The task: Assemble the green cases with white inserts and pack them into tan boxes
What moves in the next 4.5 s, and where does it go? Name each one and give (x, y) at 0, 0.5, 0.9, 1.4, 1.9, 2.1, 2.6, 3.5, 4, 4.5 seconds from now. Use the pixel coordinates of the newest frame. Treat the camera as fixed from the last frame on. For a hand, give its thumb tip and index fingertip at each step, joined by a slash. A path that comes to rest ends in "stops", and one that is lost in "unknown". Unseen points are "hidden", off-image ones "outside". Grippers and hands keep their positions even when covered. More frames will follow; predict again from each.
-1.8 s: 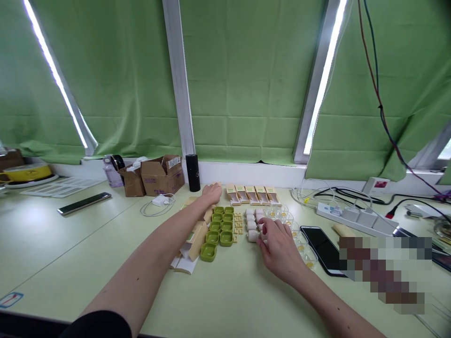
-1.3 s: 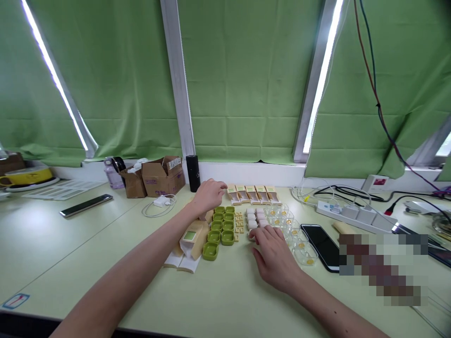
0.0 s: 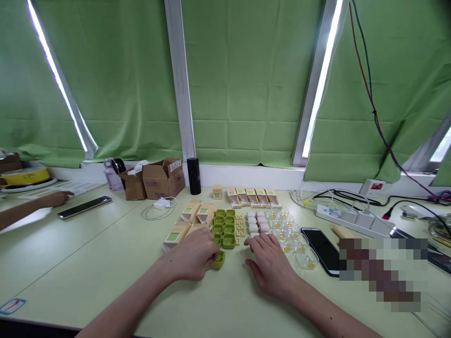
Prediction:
green square case: (218, 259) (240, 223) (249, 225) (247, 226) (247, 228) (247, 227) (248, 232) (234, 213) (234, 214) (238, 217)
small yellow plastic clip: (237, 242) hidden hidden hidden hidden hidden hidden hidden (242, 235) (249, 234)
left hand: (208, 259)/(207, 266) (232, 233)/(234, 239) (240, 233)/(247, 224) (238, 229)/(243, 217) (241, 224)/(241, 225) (238, 224)/(242, 221) (239, 240)/(254, 224) (234, 220)/(234, 205) (234, 219)/(234, 205) (240, 224)/(239, 210)
right hand: (251, 260)/(245, 249) (249, 234)/(246, 217) (253, 232)/(256, 215) (252, 237)/(252, 218) (251, 238)/(248, 220) (250, 236)/(249, 219) (249, 236)/(247, 224) (242, 252)/(238, 255) (249, 242)/(239, 242) (253, 234)/(249, 236)

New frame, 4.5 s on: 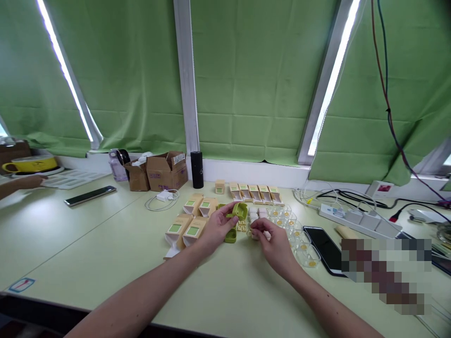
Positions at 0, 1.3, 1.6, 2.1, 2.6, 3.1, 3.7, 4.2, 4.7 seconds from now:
green square case: (240, 211) (245, 218) (247, 220) (249, 225) (249, 226) (249, 227) (250, 228) (250, 225) (250, 224)
small yellow plastic clip: (251, 229) (260, 222) (258, 223) hidden hidden hidden hidden hidden hidden
left hand: (242, 219)/(242, 204) (248, 226)/(247, 209) (250, 229)/(249, 212) (254, 236)/(253, 216) (254, 237)/(252, 217) (255, 239)/(253, 219) (254, 239)/(252, 219) (251, 235)/(250, 216) (252, 235)/(249, 213)
right hand: (255, 229)/(251, 231) (257, 225)/(260, 222) (259, 225)/(257, 222) (260, 226)/(255, 226) (259, 227)/(255, 228) (258, 228)/(254, 229) (257, 228)/(253, 230) (260, 230)/(254, 222) (257, 232)/(251, 215)

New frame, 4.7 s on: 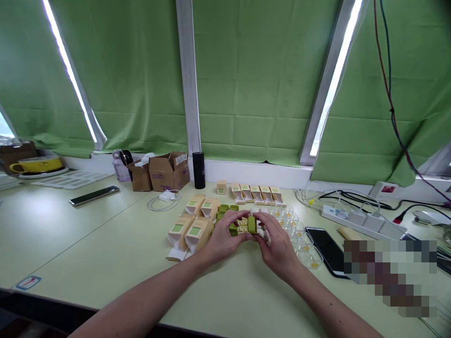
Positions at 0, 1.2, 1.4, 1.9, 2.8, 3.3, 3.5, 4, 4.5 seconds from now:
left hand: (254, 235)/(251, 214) (250, 226)/(246, 231) (250, 225)/(246, 230) (249, 224)/(245, 230) (248, 222)/(243, 228) (246, 228)/(247, 213) (250, 233)/(252, 215) (248, 231)/(251, 215) (247, 230)/(252, 216)
right hand: (259, 233)/(253, 215) (258, 234)/(254, 220) (257, 234)/(253, 220) (258, 234)/(255, 219) (260, 233)/(256, 218) (262, 231)/(256, 214) (261, 232)/(254, 214) (260, 232)/(253, 224) (259, 232)/(250, 224)

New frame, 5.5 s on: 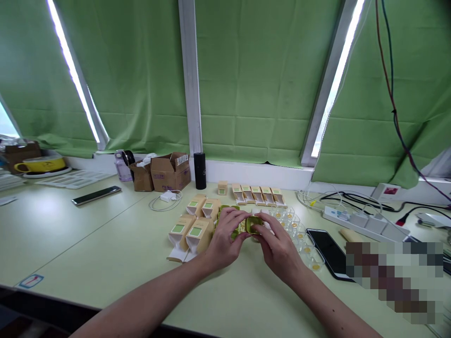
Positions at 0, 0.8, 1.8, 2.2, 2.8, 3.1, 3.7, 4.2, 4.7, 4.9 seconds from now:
green square case: (254, 225) (254, 225) (250, 226) (255, 223) (253, 226) (246, 217) (240, 210) stops
small yellow plastic clip: hidden hidden (249, 227) (255, 220) (249, 216) (246, 214) (240, 211) stops
white insert: hidden hidden hidden hidden hidden (273, 246) (273, 245) (273, 246) (269, 220) (266, 221)
left hand: (248, 231)/(252, 216) (250, 231)/(253, 215) (247, 217)/(244, 230) (250, 222)/(249, 231) (253, 235)/(253, 214) (247, 220)/(247, 208) (236, 211)/(239, 213) stops
right hand: (260, 233)/(250, 227) (260, 234)/(251, 222) (259, 234)/(253, 218) (257, 231)/(257, 218) (259, 226)/(256, 218) (265, 221)/(262, 217) (274, 243)/(273, 236) (279, 250)/(275, 243) (277, 221)/(267, 216) (272, 222)/(264, 218)

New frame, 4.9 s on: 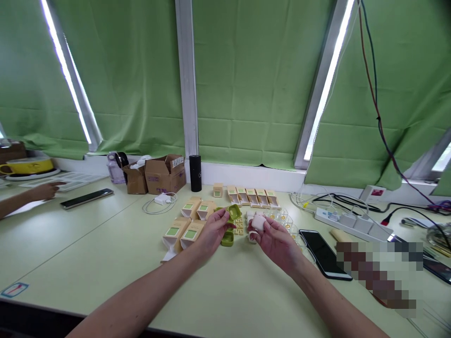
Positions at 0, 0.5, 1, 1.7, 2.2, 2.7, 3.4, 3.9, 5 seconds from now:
green square case: (235, 212) (239, 206) (242, 216) (246, 221) (247, 224) (248, 225) (250, 224) (240, 217) (245, 226)
white insert: (259, 223) (263, 221) (264, 218) (257, 222) (256, 224) (255, 225) (256, 225) (246, 219) (250, 229)
left hand: (232, 213)/(234, 214) (238, 206)/(240, 206) (242, 217)/(243, 215) (247, 221)/(246, 214) (253, 227)/(248, 218) (256, 231)/(247, 222) (255, 237)/(249, 214) (248, 220)/(246, 209) (254, 227)/(257, 219)
right hand: (265, 224)/(257, 220) (262, 225)/(263, 215) (260, 223)/(262, 210) (257, 223)/(257, 217) (254, 226)/(254, 222) (254, 225)/(252, 216) (254, 224)/(253, 220) (263, 223)/(259, 214) (255, 234)/(246, 221)

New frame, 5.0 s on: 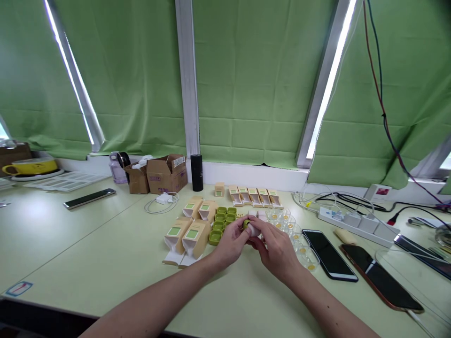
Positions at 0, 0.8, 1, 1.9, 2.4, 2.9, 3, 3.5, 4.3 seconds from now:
green square case: (247, 225) (245, 227) (245, 226) (244, 225) (251, 222) (252, 225) (252, 224) (249, 218) (235, 207)
small yellow plastic clip: hidden hidden hidden hidden hidden (252, 226) (251, 224) (249, 217) hidden
white insert: (252, 229) (250, 230) (249, 230) (249, 227) (256, 217) (255, 219) (254, 218) (249, 216) (242, 211)
left hand: (256, 227)/(259, 219) (258, 232)/(253, 214) (256, 228)/(253, 216) (252, 226)/(252, 214) (244, 222)/(244, 209) (247, 231)/(256, 216) (247, 231)/(253, 214) (252, 222)/(250, 215) (236, 208)/(239, 214)
right hand: (257, 234)/(248, 220) (256, 236)/(250, 219) (255, 237)/(250, 220) (254, 236)/(253, 217) (257, 225)/(261, 215) (262, 219)/(257, 226) (263, 219)/(258, 227) (270, 217)/(258, 226) (299, 241)/(297, 241)

